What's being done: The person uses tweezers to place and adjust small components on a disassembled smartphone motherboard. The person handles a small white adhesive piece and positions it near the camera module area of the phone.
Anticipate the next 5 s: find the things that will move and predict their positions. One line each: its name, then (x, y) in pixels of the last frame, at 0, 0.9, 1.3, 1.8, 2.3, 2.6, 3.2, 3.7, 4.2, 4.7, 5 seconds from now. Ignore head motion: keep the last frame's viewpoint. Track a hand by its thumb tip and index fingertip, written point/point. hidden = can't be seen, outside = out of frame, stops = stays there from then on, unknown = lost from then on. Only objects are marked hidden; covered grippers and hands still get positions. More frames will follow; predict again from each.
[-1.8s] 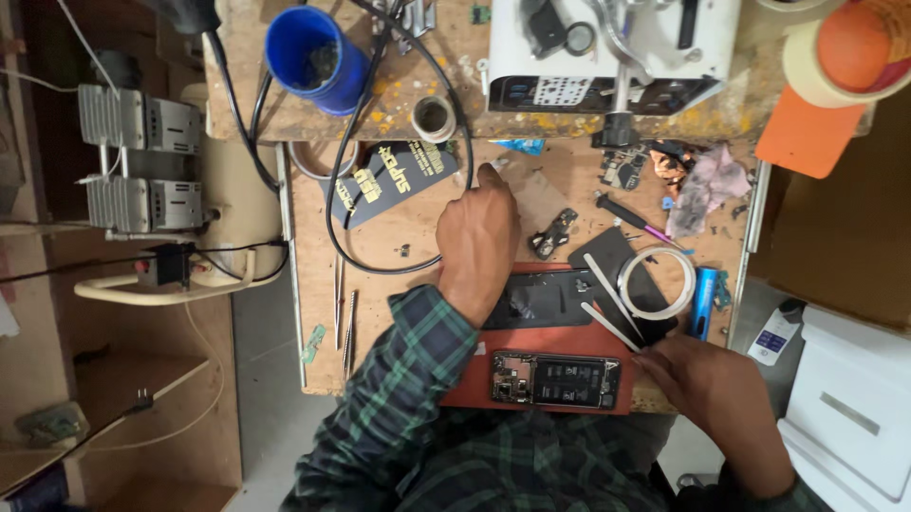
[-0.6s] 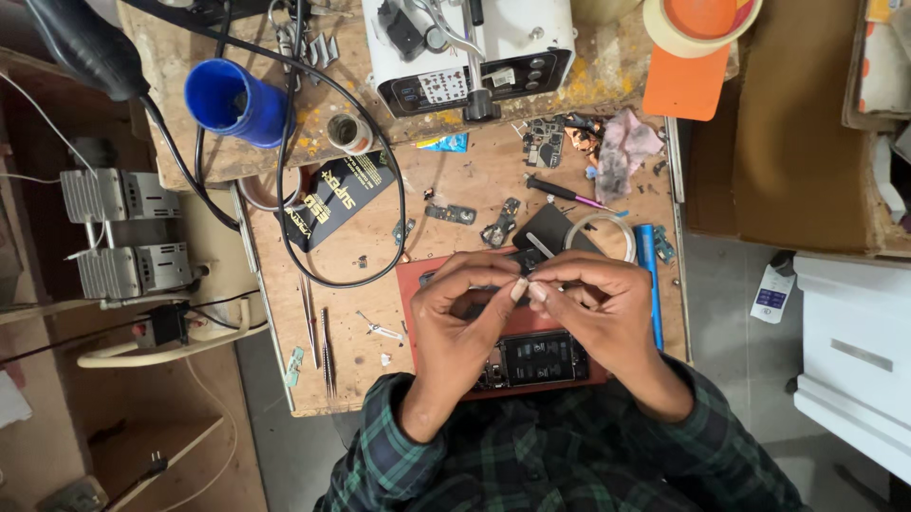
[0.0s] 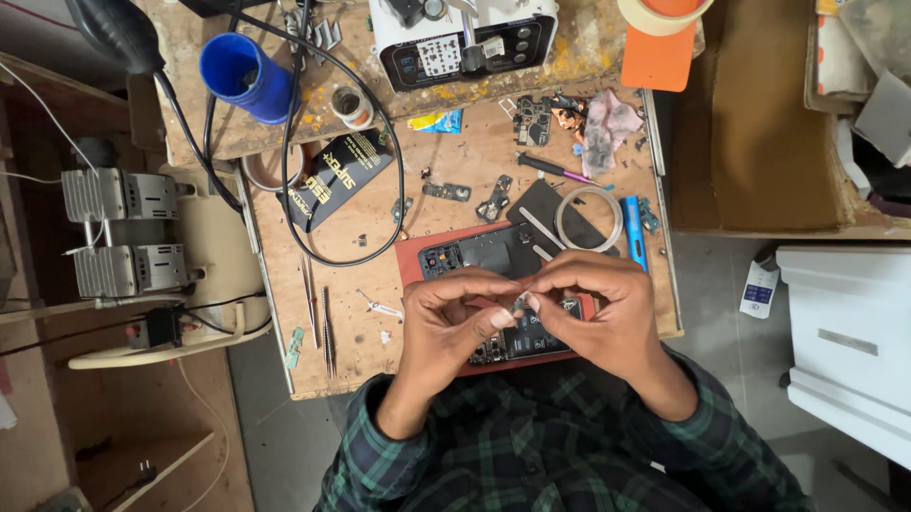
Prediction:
small white adhesive piece: (524, 302) (497, 355) (515, 358) (534, 356) (539, 371) (528, 383) (508, 405) (492, 423) stops
white backing paper scrap: hidden hidden (439, 311) (374, 278) (385, 297) stops
left hand: (507, 310)/(512, 286) (492, 352)/(495, 350) (419, 326)/(426, 327) (360, 288)/(358, 281) (346, 297)/(348, 282) (384, 365)/(387, 349) (437, 419)/(443, 404) (486, 431)/(489, 421) (487, 431)/(490, 429) (484, 427)/(486, 422) (486, 427)/(482, 419)
right hand: (533, 301)/(531, 288) (504, 359)/(508, 353) (533, 356)/(532, 354) (544, 354)/(541, 340) (551, 368)/(547, 361) (550, 393)/(546, 384) (526, 412)/(524, 416) (499, 418)/(495, 410) (497, 428)/(493, 419) (494, 426)/(491, 418) (494, 420)/(494, 414)

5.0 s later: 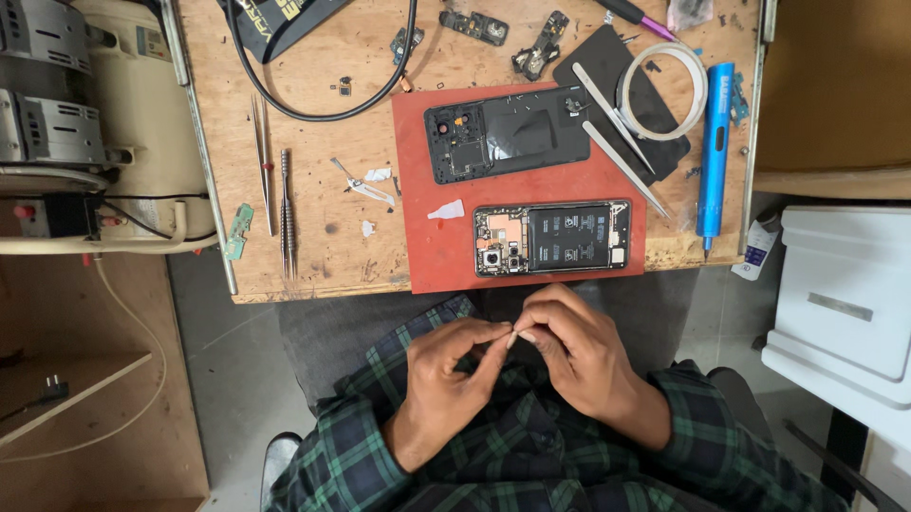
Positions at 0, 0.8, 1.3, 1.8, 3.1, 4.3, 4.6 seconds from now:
flat silver tweezers: (621, 165) (621, 165) (621, 165) (621, 165) (638, 261) (600, 297) (632, 246)
small white adhesive piece: (514, 331) (527, 325) (526, 338) (513, 345) hidden (492, 304) (536, 259)
left hand: (510, 336)/(506, 326) (511, 341)/(508, 332) (517, 342)/(520, 327) (518, 336)/(524, 344) (476, 304)/(485, 307) (468, 294)/(482, 279) (487, 279)/(461, 207)
right hand: (523, 327)/(524, 320) (532, 326)/(539, 319) (534, 331)/(539, 323) (529, 341)/(531, 324) (604, 269)/(614, 254) (555, 300)/(560, 293) (585, 252)/(590, 246)

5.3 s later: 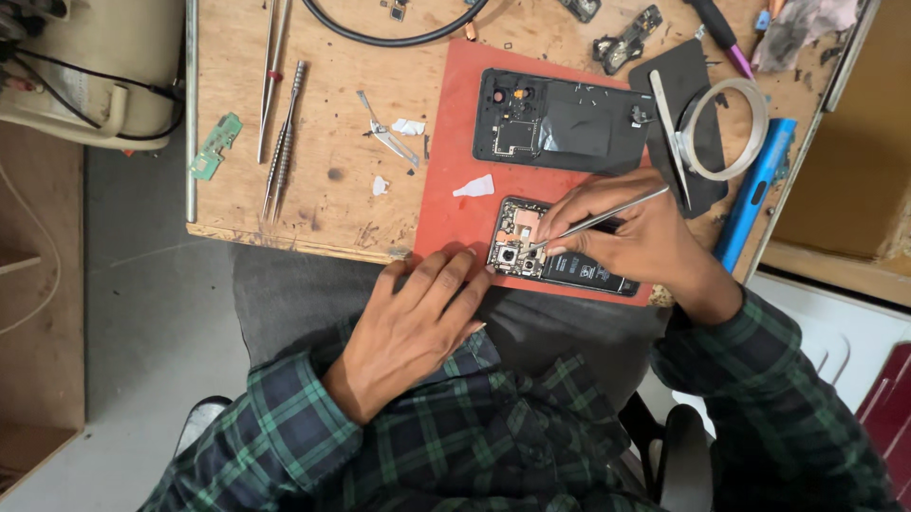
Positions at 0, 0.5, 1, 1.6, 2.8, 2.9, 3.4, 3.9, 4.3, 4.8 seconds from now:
flat silver tweezers: (601, 218) (592, 219) (587, 223) (586, 223) (580, 220) (580, 219) (587, 218) (582, 214) (538, 186) (569, 193)
right hand: (553, 242)/(553, 233) (544, 247)/(544, 234) (543, 249)/(545, 237) (540, 253)/(541, 238) (536, 250)/(536, 234) (534, 254)/(537, 235) (538, 249)/(538, 233) (534, 247)/(535, 233) (515, 232)/(521, 220) (536, 237)/(528, 221)

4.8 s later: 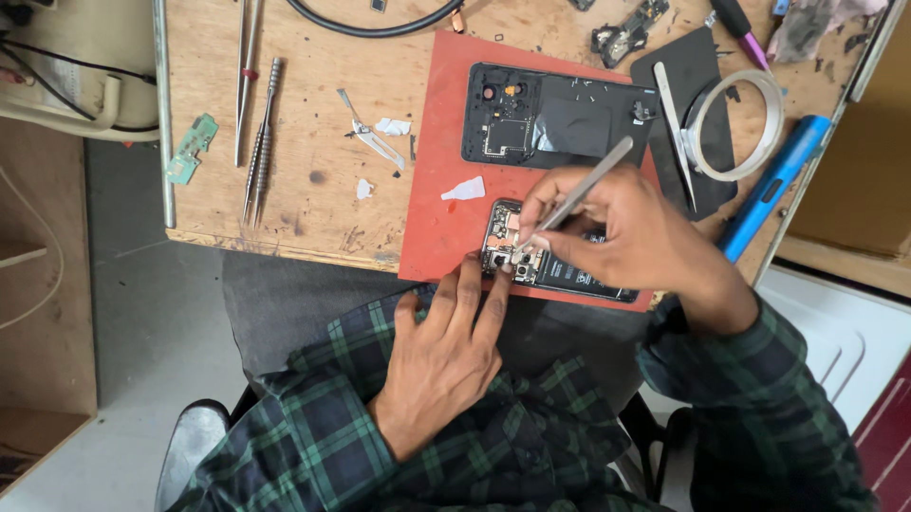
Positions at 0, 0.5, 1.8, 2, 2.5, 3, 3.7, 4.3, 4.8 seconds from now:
flat silver tweezers: (575, 195) (565, 194) (543, 168) (535, 176) (509, 171) (518, 171) (532, 166) (515, 167) (515, 175)
left hand: (494, 342)/(498, 265) (488, 341)/(497, 265) (489, 348)/(497, 262) (485, 349)/(498, 265) (478, 334)/(493, 264) (473, 337)/(489, 262) (473, 335)/(491, 263) (470, 315)/(483, 260) (479, 326)/(495, 267)
right hand: (539, 241)/(529, 224) (523, 245)/(524, 232) (518, 233)/(512, 227) (520, 240)/(516, 229) (504, 237)/(510, 226) (512, 237)/(506, 245) (506, 231)/(507, 228) (500, 239)/(507, 236) (501, 245)/(503, 238)

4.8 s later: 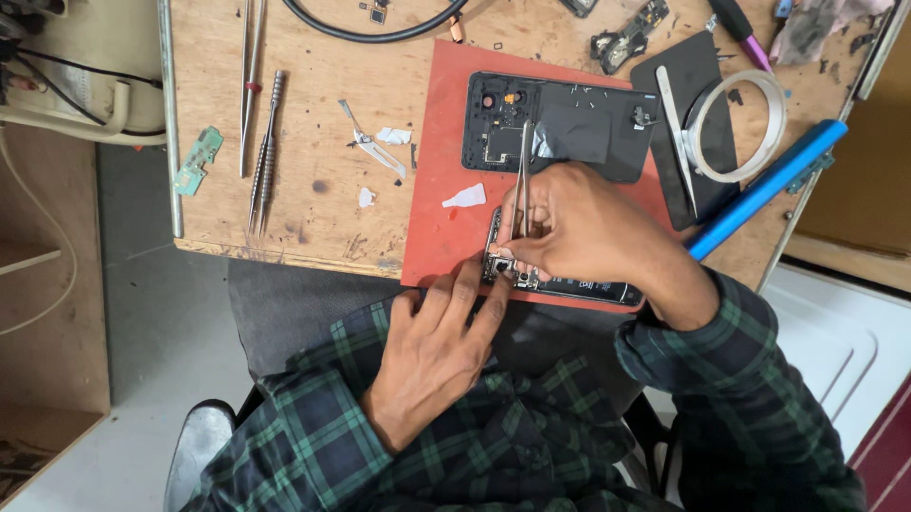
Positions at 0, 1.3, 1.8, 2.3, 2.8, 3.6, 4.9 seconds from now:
flat silver tweezers: (522, 185) (541, 181) (584, 195) (841, 154) (715, 144) (660, 138) (660, 138)
long tweezers with red band: (251, 87) (251, 87) (251, 87) (251, 87) (251, 87) (240, 98) (574, 305)
small white adhesive piece: hidden hidden (529, 283) hidden hidden hidden (463, 296)
left hand: (486, 333)/(502, 275) (488, 337)/(501, 280) (523, 294)/(522, 281) (511, 327)/(505, 320) (498, 350)/(497, 346) (429, 330)/(438, 327) (447, 288)/(462, 302)
right hand: (508, 254)/(511, 247) (524, 247)/(519, 246) (546, 269)/(542, 261) (756, 205)/(750, 189) (713, 194)/(737, 179) (227, 39)/(196, 28) (515, 311)/(521, 287)

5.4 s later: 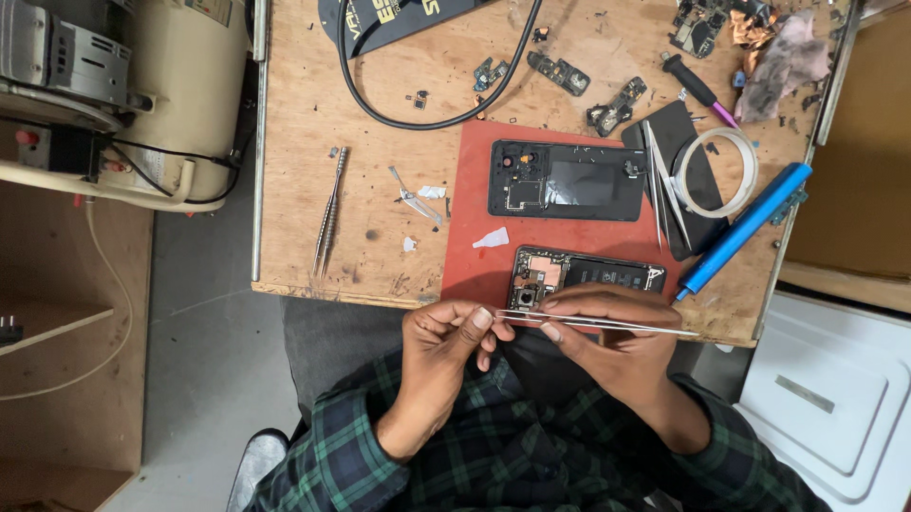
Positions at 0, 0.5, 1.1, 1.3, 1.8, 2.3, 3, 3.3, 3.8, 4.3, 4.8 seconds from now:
long tweezers with red band: (598, 323) (596, 329) (641, 279) (624, 267) (612, 264) (606, 258) (609, 254) (614, 266) (605, 262) stops
small white adhesive piece: (498, 314) (497, 314) (551, 290) (547, 294) (539, 288) stops
left hand: (485, 311)/(501, 323) (482, 306)/(500, 322) (488, 334)/(482, 313) (516, 364)/(516, 315) (510, 357)/(519, 307) (503, 355)/(520, 303) (510, 365)/(525, 306) (509, 368)/(525, 305) stops
right hand: (548, 323)/(552, 302) (548, 325)/(549, 306) (585, 289)/(584, 279) (576, 290)/(577, 278) (563, 290)/(561, 275) (559, 288)/(556, 273) (566, 283)/(557, 270) (570, 293)/(569, 284) (561, 286)/(558, 279) stops

